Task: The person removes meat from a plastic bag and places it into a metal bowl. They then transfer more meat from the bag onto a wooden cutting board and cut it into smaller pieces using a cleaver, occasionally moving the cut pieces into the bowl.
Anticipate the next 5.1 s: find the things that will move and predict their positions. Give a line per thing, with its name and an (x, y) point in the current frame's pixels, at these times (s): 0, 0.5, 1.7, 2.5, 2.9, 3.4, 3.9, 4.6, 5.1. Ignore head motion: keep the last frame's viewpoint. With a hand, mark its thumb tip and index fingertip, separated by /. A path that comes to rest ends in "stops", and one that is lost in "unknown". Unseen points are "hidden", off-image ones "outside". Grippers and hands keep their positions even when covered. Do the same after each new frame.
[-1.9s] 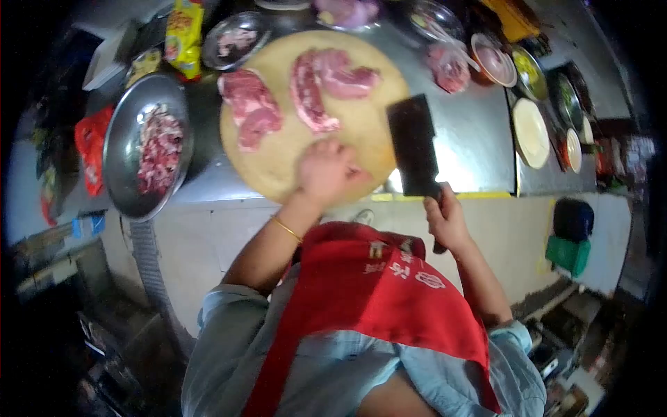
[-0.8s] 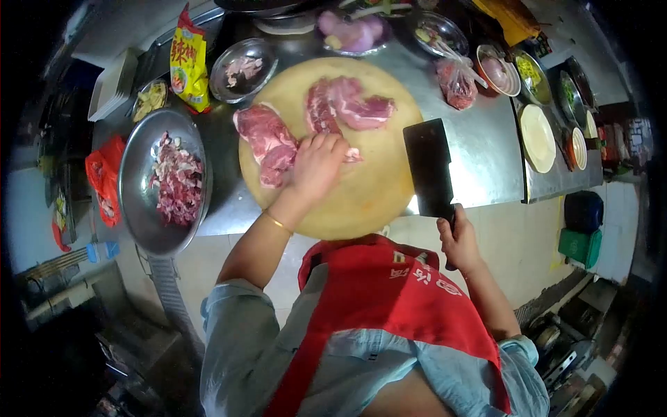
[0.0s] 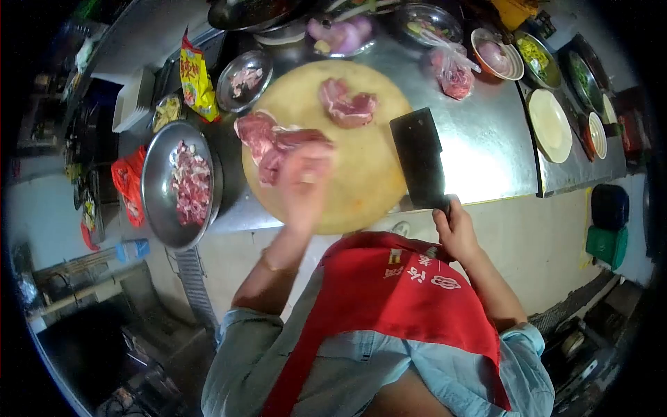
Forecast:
dark steel cleaver: (420, 160) (416, 160) (354, 191) (359, 189) (333, 199) (361, 195) (390, 167) (360, 164) (341, 177)
long strip of raw pork: (303, 143) (353, 161) (340, 150) stops
short piece of raw pork: hidden hidden (292, 185) (324, 193) (325, 191) (316, 198) (336, 182) (331, 176) (330, 179)
left hand: (328, 167)/(323, 151) (331, 159)/(324, 141) (298, 184)/(299, 177) (336, 218)/(334, 198) (331, 211)/(329, 203) (319, 218)/(320, 208) (334, 176)/(336, 165) (339, 205)/(337, 172) (331, 192)/(331, 183)
right hand: (437, 213)/(442, 202) (436, 216)/(440, 204) (396, 230)/(398, 216) (402, 241)/(406, 225) (390, 241)/(385, 224) (406, 230)/(405, 214) (417, 225)/(424, 211) (404, 220)/(408, 202) (389, 220)/(393, 205)

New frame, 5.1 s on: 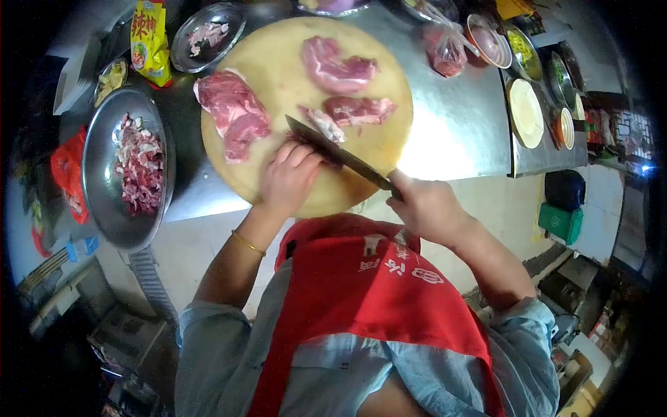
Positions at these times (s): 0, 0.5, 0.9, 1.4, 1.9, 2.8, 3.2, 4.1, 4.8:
dark steel cleaver: (337, 152) (340, 151) (315, 138) (381, 142) (363, 152) (340, 179) (347, 172) (340, 176) (341, 180)
short piece of raw pork: (316, 153) (315, 154) (309, 152) (316, 164) (308, 162) (309, 158) (308, 168) (305, 174) (299, 182)
left hand: (316, 169)/(318, 158) (316, 164)/(318, 156) (314, 165)/(317, 157) (316, 169)/(318, 159) (308, 177)/(298, 161) (304, 175)/(303, 165) (304, 177)/(302, 170) (301, 183)/(298, 178) (296, 191)/(293, 184)
right hand: (394, 202)/(399, 186) (390, 196)/(396, 180) (369, 183)/(373, 165) (423, 198)/(427, 187) (413, 206)/(413, 187) (403, 229)/(399, 212) (395, 212)/(396, 197) (397, 226)/(399, 211) (394, 230)/(398, 215)

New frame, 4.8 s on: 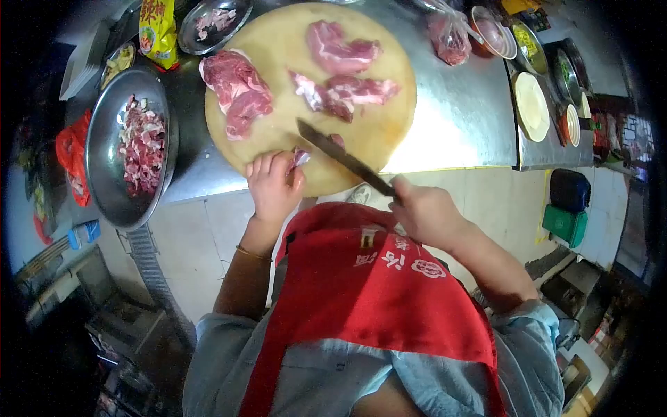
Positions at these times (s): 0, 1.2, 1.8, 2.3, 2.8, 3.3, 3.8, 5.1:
dark steel cleaver: (342, 156) (369, 182) (362, 140) (348, 149) (361, 141) (362, 156) (311, 161) (350, 128)
short piece of raw pork: (299, 158) (330, 101) (312, 143) (315, 138) (309, 147) (302, 152) (295, 162) (307, 140)
left hand: (296, 168)/(293, 160) (330, 87)/(330, 83) (309, 158)/(305, 145) (309, 150)/(303, 142) (303, 162)/(299, 147) (298, 169)/(295, 162) (292, 174)/(295, 168) (305, 153)/(297, 138)
right hand: (395, 209)/(399, 194) (421, 228)/(425, 210) (412, 203)/(417, 186) (405, 196)/(408, 181) (412, 191)/(416, 177) (414, 211)/(419, 195) (378, 197)/(374, 182) (405, 194)/(408, 171)

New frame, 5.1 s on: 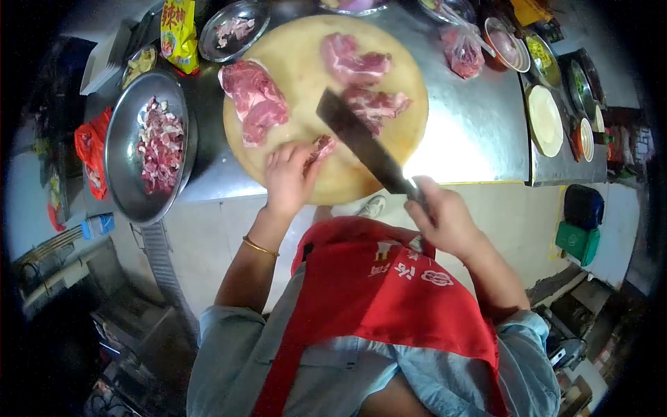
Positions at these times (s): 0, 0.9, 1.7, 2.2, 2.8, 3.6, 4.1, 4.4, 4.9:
dark steel cleaver: (360, 141) (352, 169) (332, 159) (345, 173) (360, 172) (391, 164) (195, 162) (268, 56) (412, 135)
short piece of raw pork: (320, 150) (325, 149) (316, 166) (313, 167) (308, 172) (365, 132) (169, 156) (145, 152) hidden
left hand: (317, 162)/(310, 148) (320, 166)/(316, 159) (317, 169)/(313, 163) (313, 176)/(308, 168) (304, 179)/(307, 166) (383, 151)/(368, 111) (128, 161)/(137, 150) (133, 152)/(129, 146) (158, 149)/(160, 137)
right hand: (411, 206)/(415, 184) (409, 222)/(406, 203) (387, 205)/(385, 191) (407, 225)/(410, 210) (406, 214)/(409, 201) (406, 207)/(403, 201) (270, 217)/(270, 189) (311, 148)/(318, 122) (417, 199)/(421, 187)

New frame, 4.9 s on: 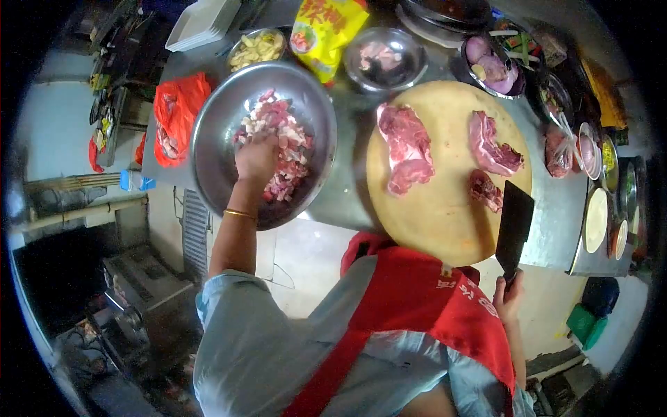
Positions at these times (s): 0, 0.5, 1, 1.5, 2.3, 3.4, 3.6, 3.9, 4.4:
dark steel cleaver: (514, 226) (512, 229) (514, 230) (521, 245) (517, 216) (460, 187) (499, 218) (496, 222) (486, 227)
long strip of raw pork: (486, 191) (486, 191) (486, 191) (516, 210) (472, 205) (463, 191) (462, 193) (469, 184) (469, 184)
left hand: (272, 151)/(277, 140) (245, 136)/(251, 138) (315, 134)/(313, 113) (490, 195)/(498, 187) (461, 234)/(460, 219) (464, 226)/(471, 216) (463, 229)/(474, 217) (468, 234)/(477, 225) (466, 234)/(474, 230)
right hand: (502, 278)/(507, 269) (501, 280)/(507, 269) (498, 280)/(506, 270) (507, 294)/(512, 289) (533, 267)/(537, 251) (495, 238)/(498, 223) (522, 263)/(527, 249) (516, 273)/(522, 264) (514, 274)/(519, 264)

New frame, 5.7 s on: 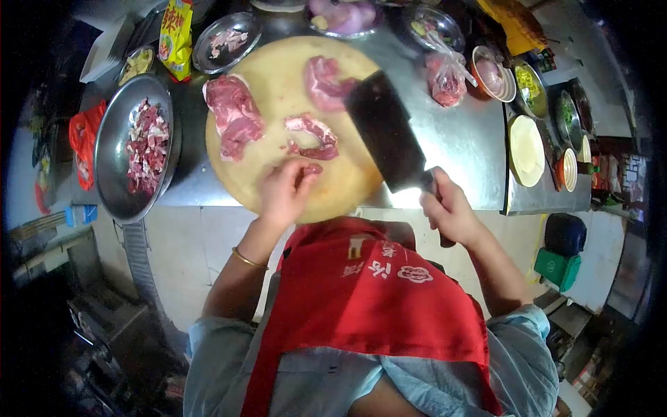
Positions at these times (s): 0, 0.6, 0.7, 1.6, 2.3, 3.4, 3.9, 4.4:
dark steel cleaver: (386, 131) (326, 183) (324, 187) (283, 175) (343, 193) (332, 176) (337, 166) (328, 181)
left hand: (314, 179)/(309, 166) (295, 184)/(292, 180) (294, 182)/(291, 179) (289, 193)/(289, 187) (290, 165)/(287, 159) (290, 191)/(291, 182) (304, 176)/(298, 168) (295, 176)/(292, 166)
right hand: (420, 196)/(423, 190) (390, 231)/(381, 210) (390, 234)/(379, 214) (339, 215)/(337, 194) (392, 236)/(396, 221) (385, 217)/(385, 198) (384, 224)/(387, 207) (376, 226)/(379, 211)

